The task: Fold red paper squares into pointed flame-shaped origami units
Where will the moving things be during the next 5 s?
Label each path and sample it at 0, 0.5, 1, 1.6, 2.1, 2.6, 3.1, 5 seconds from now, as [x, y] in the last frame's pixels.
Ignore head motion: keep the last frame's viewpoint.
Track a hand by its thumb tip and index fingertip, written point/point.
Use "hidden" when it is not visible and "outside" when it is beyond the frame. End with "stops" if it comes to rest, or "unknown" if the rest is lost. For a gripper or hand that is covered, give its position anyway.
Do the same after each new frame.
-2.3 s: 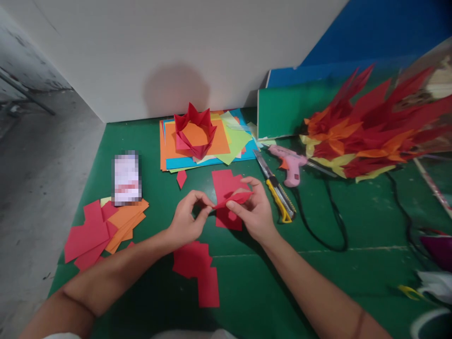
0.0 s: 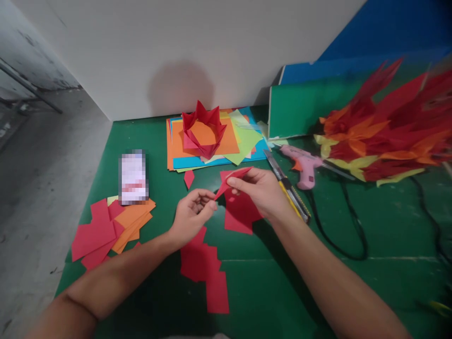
small folded red paper petal: [229, 182] [228, 185] [205, 181] [196, 180] stops
red paper rectangle: [254, 211] [254, 211] [254, 211] [254, 211] [247, 197] [253, 195] [222, 196] [247, 175]
bunch of red paper sheets: [95, 232] [95, 232] [95, 232] [95, 232] [95, 232] [95, 232] [95, 232] [95, 244]
left hand: [218, 201]/[214, 199] [218, 204]/[209, 210] [228, 235]/[223, 241] [232, 234]/[229, 240] [232, 227]/[239, 213] [230, 218]/[237, 212] [217, 195]/[210, 183] [109, 256]/[103, 230]
right hand: [226, 179]/[229, 179] [224, 185]/[227, 184] [208, 181]/[200, 183] [203, 181]/[195, 172] [240, 194]/[238, 178] [253, 181]/[257, 178] [236, 185]/[240, 173] [256, 191]/[256, 173]

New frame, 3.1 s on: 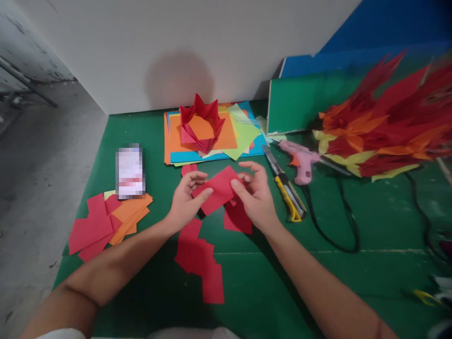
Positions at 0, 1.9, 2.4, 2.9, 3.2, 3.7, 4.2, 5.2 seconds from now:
red paper rectangle: [218, 190] [244, 169] [244, 172] [262, 159] [242, 161] [240, 167] [218, 192] [221, 195]
bunch of red paper sheets: [92, 226] [95, 236] [51, 230] [88, 227] [111, 226] [105, 226] stops
left hand: [214, 189]/[207, 178] [107, 249]/[100, 224] [53, 237]/[50, 231] unknown
right hand: [233, 180]/[237, 168] [253, 186]/[254, 168] [253, 185]/[252, 169] [257, 182]/[269, 156] [232, 192]/[244, 155] [234, 192]/[238, 164] [233, 199]/[222, 190] [231, 191]/[241, 185]

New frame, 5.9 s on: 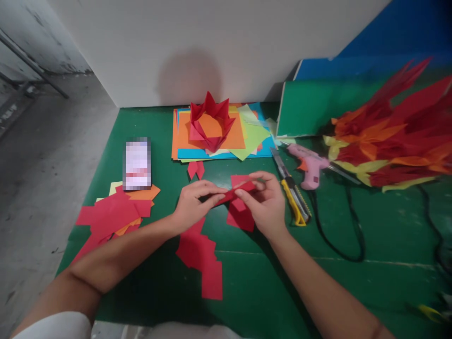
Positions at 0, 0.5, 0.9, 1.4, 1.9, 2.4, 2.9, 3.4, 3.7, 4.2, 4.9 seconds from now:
left hand: [223, 195]/[228, 192] [223, 196]/[232, 197] [223, 196]/[231, 196] [221, 194]/[229, 192] [227, 199]/[231, 195] [226, 200]/[226, 193] [225, 203]/[223, 189] [222, 196]/[217, 181] [222, 197]/[223, 188] [215, 192]/[220, 187] [214, 194]/[221, 194]
right hand: [235, 190]/[250, 177] [236, 189]/[249, 177] [234, 190]/[248, 177] [228, 194]/[237, 200] [235, 189]/[242, 199] [231, 195]/[233, 193] [228, 195]/[230, 197] [243, 185]/[253, 167] [231, 195]/[226, 188] [230, 196]/[227, 202] [222, 201]/[223, 204]

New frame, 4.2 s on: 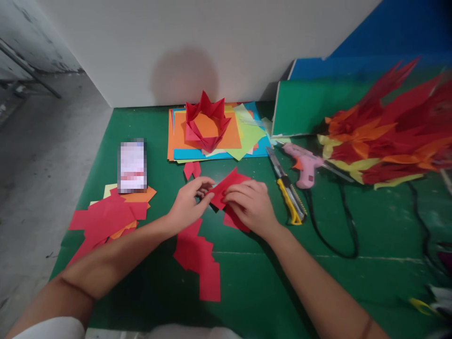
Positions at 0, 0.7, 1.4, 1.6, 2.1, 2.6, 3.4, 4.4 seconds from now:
red paper rectangle: [225, 189] [224, 189] [223, 189] [223, 189] [223, 189] [224, 189] [229, 200] [234, 210]
left hand: [212, 192]/[216, 188] [211, 195]/[218, 194] [212, 198]/[218, 194] [213, 198]/[218, 195] [212, 198]/[218, 195] [212, 199]/[218, 195] [209, 197]/[220, 201] [210, 202]/[224, 200]
right hand: [227, 197]/[224, 202] [219, 201]/[220, 205] [218, 199]/[223, 203] [217, 200]/[221, 201] [221, 208]/[218, 207] [221, 207]/[217, 208] [232, 196]/[223, 187] [231, 190]/[226, 187]

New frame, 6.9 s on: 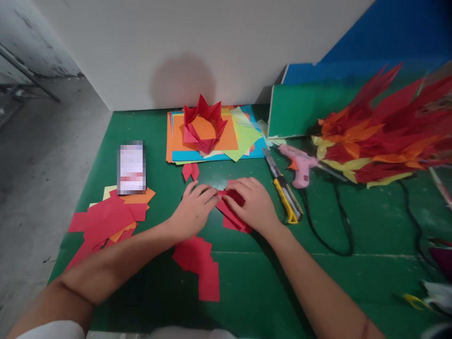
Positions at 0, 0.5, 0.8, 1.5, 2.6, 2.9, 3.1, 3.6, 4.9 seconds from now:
red paper rectangle: [232, 209] [231, 211] [231, 212] [231, 212] [231, 212] [232, 209] [233, 209] [227, 203] [228, 198]
left hand: [209, 204]/[221, 200] [210, 204]/[222, 200] [208, 204]/[222, 200] [209, 204]/[220, 199] [208, 205]/[221, 198] [210, 204]/[221, 199] [211, 204]/[219, 200] [210, 205]/[219, 200] [219, 200]/[214, 202]
right hand: [226, 194]/[226, 193] [225, 195]/[223, 197] [226, 199]/[222, 197] [227, 199]/[223, 198] [227, 202]/[226, 202] [231, 199]/[234, 202] [233, 198]/[235, 201] [223, 213]/[220, 202] [226, 200]/[227, 202]

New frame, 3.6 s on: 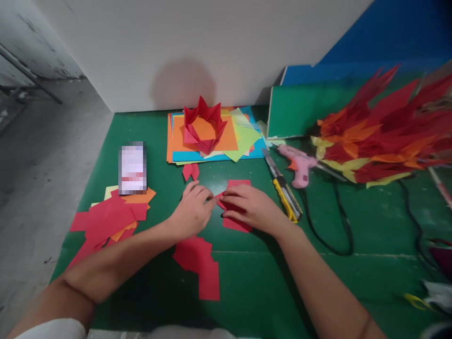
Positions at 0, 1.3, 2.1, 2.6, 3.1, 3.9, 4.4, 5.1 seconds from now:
red paper rectangle: [227, 202] [228, 198] [229, 195] [227, 193] stops
left hand: [210, 205]/[219, 200] [219, 199]/[214, 201] [218, 207]/[224, 205] [214, 205]/[222, 208] [214, 210]/[222, 214] [209, 208]/[224, 215] [211, 210]/[221, 217] [212, 213]/[223, 216]
right hand: [223, 213]/[220, 202] [226, 200]/[227, 202] [224, 199]/[228, 202] [232, 196]/[230, 201] [230, 196]/[235, 193] [227, 202]/[229, 204] stops

